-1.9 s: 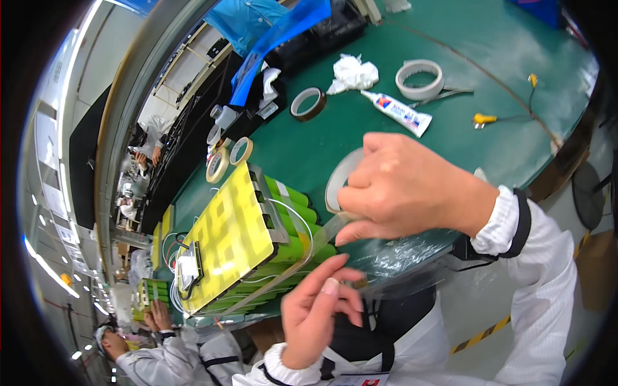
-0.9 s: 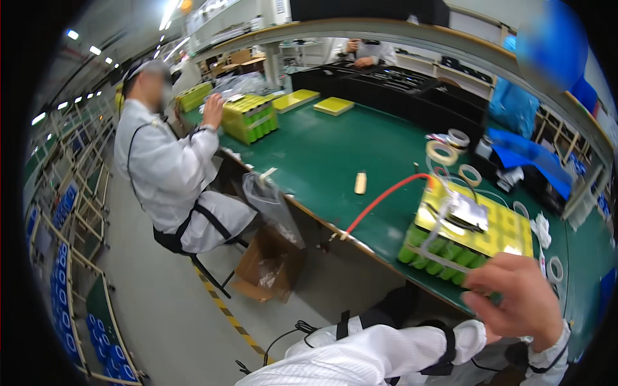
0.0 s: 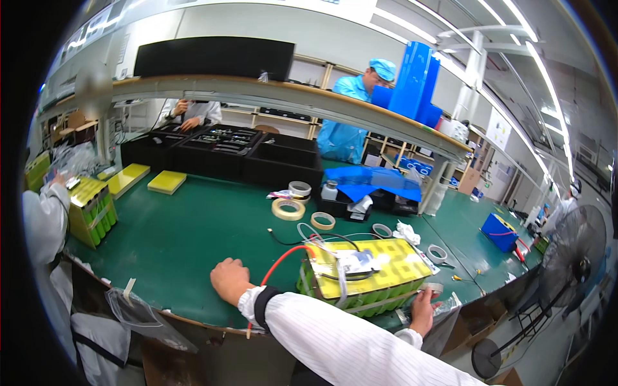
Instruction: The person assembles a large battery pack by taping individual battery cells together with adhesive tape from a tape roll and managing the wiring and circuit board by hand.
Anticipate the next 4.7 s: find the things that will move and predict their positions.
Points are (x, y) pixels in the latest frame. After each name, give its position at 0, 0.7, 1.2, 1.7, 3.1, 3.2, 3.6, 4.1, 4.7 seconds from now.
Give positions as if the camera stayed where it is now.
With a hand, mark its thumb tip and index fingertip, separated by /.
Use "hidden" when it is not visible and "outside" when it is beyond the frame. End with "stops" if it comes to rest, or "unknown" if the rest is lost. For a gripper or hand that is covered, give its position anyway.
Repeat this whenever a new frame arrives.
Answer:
roll of translucent filament tape: (432, 289) (422, 288) (417, 285) (412, 283) hidden hidden hidden hidden (430, 292)
cream-handled utility knife: hidden (442, 270) hidden hidden hidden hidden hidden hidden (411, 252)
left hand: (412, 244)/(419, 238) (416, 290)/(419, 286) (424, 291)/(417, 283) (422, 286)/(421, 281) (425, 291)/(420, 284) (425, 290)/(419, 283) (425, 290)/(420, 283) (426, 293)/(420, 283) (431, 301)/(431, 299)
right hand: (220, 274)/(222, 271) (454, 267)/(449, 263) (434, 284)/(429, 279) (434, 280)/(425, 275) (433, 282)/(426, 276) (435, 282)/(427, 276) (436, 283)/(428, 276) (431, 281)/(424, 275) (418, 254)/(414, 250)

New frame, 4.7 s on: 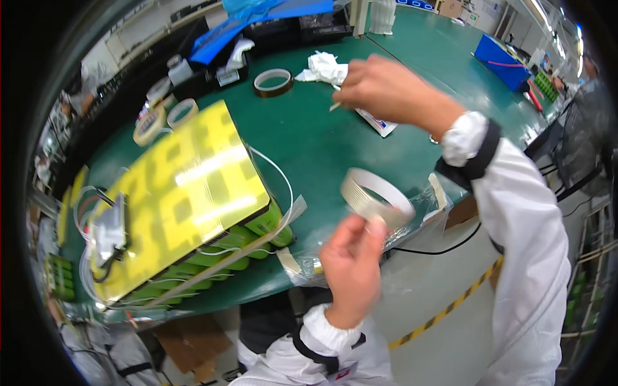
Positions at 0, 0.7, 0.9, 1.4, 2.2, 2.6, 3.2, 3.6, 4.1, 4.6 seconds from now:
roll of translucent filament tape: (377, 198) (377, 280) (378, 245) (411, 155) (374, 155) stops
cream-handled utility knife: (337, 104) (350, 126) stops
left hand: (372, 230)/(379, 216) (373, 322)/(371, 305) (393, 290)/(392, 278) (331, 157)/(331, 142) (258, 178)/(250, 165) (268, 180)/(258, 162) (269, 187)/(265, 180) (277, 205)/(281, 201) (271, 209)/(276, 203) (270, 196)/(273, 186)
right hand: (353, 105)/(343, 99) (394, 333)/(393, 240) (410, 282)/(419, 258) (396, 188)/(403, 187) (339, 190)/(333, 165) (298, 213)/(284, 200) (306, 233)/(305, 221) (307, 247)/(306, 235) (309, 242)/(307, 230) (289, 210)/(288, 202)

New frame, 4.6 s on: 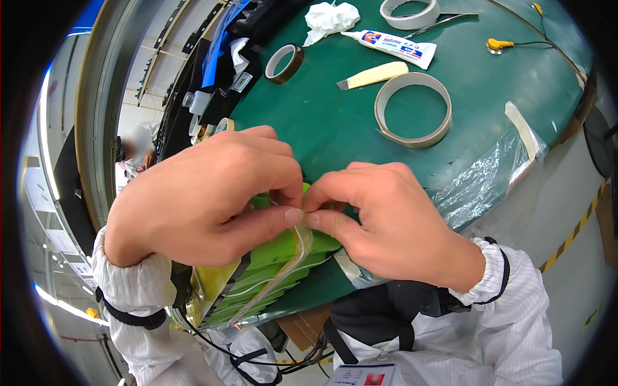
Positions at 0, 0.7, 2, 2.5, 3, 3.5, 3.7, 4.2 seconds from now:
left hand: (278, 222)/(276, 211) (266, 223)/(261, 208) (245, 243)/(254, 229) (154, 370)/(123, 343) (188, 357)/(181, 349) (187, 356)/(183, 352) (185, 358)/(181, 352) (185, 343)/(182, 339)
right hand: (319, 218)/(315, 210) (305, 216)/(304, 218) (300, 215)/(306, 197) (298, 285)/(297, 230) (292, 233)/(300, 213) (300, 199)/(305, 191) (321, 207)/(317, 196) (307, 281)/(307, 224)

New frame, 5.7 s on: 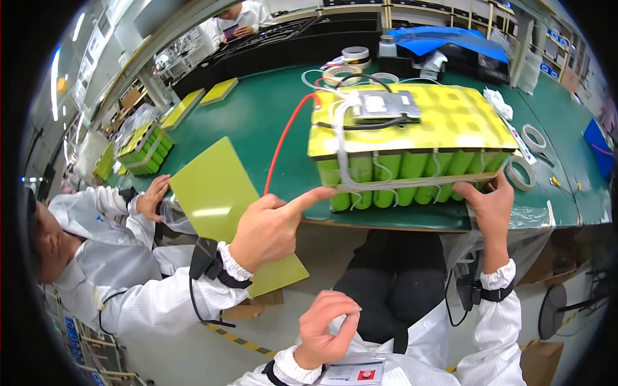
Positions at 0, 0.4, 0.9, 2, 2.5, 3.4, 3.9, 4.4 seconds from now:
left hand: (353, 312)/(354, 306) (357, 282)/(355, 263) (376, 223)/(345, 186) (381, 231)/(345, 181) (381, 248)/(350, 182) (378, 240)/(346, 188) (387, 240)/(351, 190) (380, 226)/(340, 177)
right hand: (454, 183)/(472, 166) (439, 208)/(500, 184) (375, 189)/(413, 171) (461, 222)/(472, 212) (469, 233)/(467, 224) (462, 232)/(462, 222) (458, 228)/(457, 220) (337, 150)/(331, 140)

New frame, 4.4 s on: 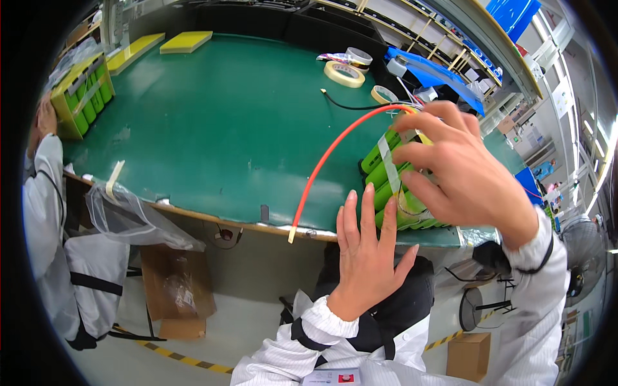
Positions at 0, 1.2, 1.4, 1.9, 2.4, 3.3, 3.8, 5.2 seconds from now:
left hand: (412, 247)/(391, 198) (407, 242)/(395, 196) (402, 246)/(383, 198) (403, 247)/(392, 202) (399, 241)/(390, 199) (408, 247)/(400, 205) (395, 216)/(390, 188) (417, 251)/(389, 206)
right hand: (426, 180)/(416, 165) (418, 173)/(418, 168) (409, 182)/(401, 167) (407, 190)/(402, 180) (408, 198)/(400, 187) (416, 204)/(411, 185) (414, 171)/(412, 164) (501, 248)/(502, 235)

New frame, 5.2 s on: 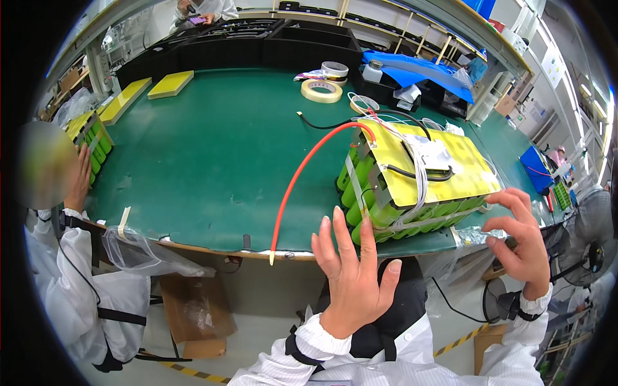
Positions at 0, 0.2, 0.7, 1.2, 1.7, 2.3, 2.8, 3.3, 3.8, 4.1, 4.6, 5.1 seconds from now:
green battery pack with yellow top board: (415, 180) (415, 180) (415, 180) (415, 180) (415, 180) (415, 180) (415, 180) (415, 180) (390, 183) (387, 191) (369, 186) (356, 185)
left hand: (395, 262)/(360, 221) (395, 261)/(360, 218) (407, 261)/(360, 227) (390, 248)/(351, 220) (350, 225)/(294, 170) (326, 212)/(273, 159) (380, 208)/(337, 203) (328, 176)/(306, 166) (298, 167)/(311, 155) (296, 198)/(313, 173) (295, 233)/(303, 194) (337, 284)/(332, 263)
right hand: (494, 247)/(491, 233) (493, 258)/(492, 246) (493, 254)/(495, 245) (476, 254)/(479, 246) (463, 220)/(487, 201) (473, 215)/(472, 221) (500, 175)/(484, 196) (484, 173)/(480, 203) (450, 219)/(456, 198) (440, 229)/(444, 217) (429, 198)/(427, 184) (398, 167)/(398, 157)

